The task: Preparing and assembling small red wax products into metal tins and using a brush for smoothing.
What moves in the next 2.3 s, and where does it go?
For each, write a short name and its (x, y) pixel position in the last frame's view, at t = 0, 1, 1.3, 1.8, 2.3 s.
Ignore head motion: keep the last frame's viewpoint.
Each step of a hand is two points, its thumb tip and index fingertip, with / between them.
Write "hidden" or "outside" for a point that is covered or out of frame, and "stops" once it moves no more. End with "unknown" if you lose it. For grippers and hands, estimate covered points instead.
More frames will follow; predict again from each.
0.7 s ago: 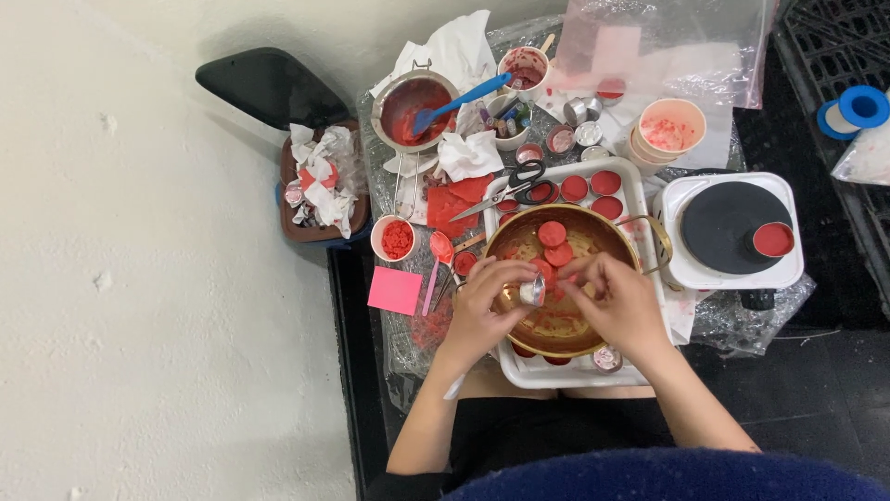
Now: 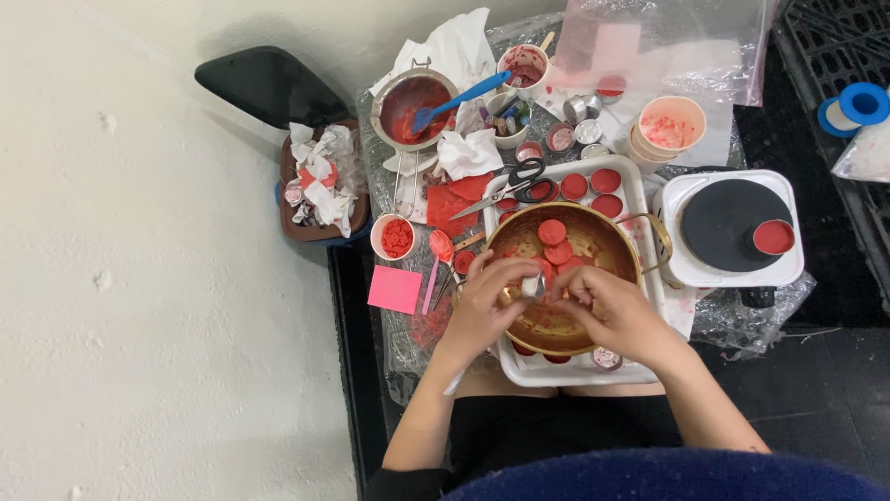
small silver metal tin: (533, 287) (516, 275) (512, 282) (518, 283) (523, 286)
left hand: (529, 303)/(534, 272) (515, 288)/(516, 251) (525, 296)/(518, 257) (532, 307)/(517, 260) (533, 303)/(526, 267)
right hand: (563, 307)/(590, 298) (583, 291)/(566, 271) (576, 291)/(558, 271) (574, 292)/(561, 274) (580, 302)/(562, 282)

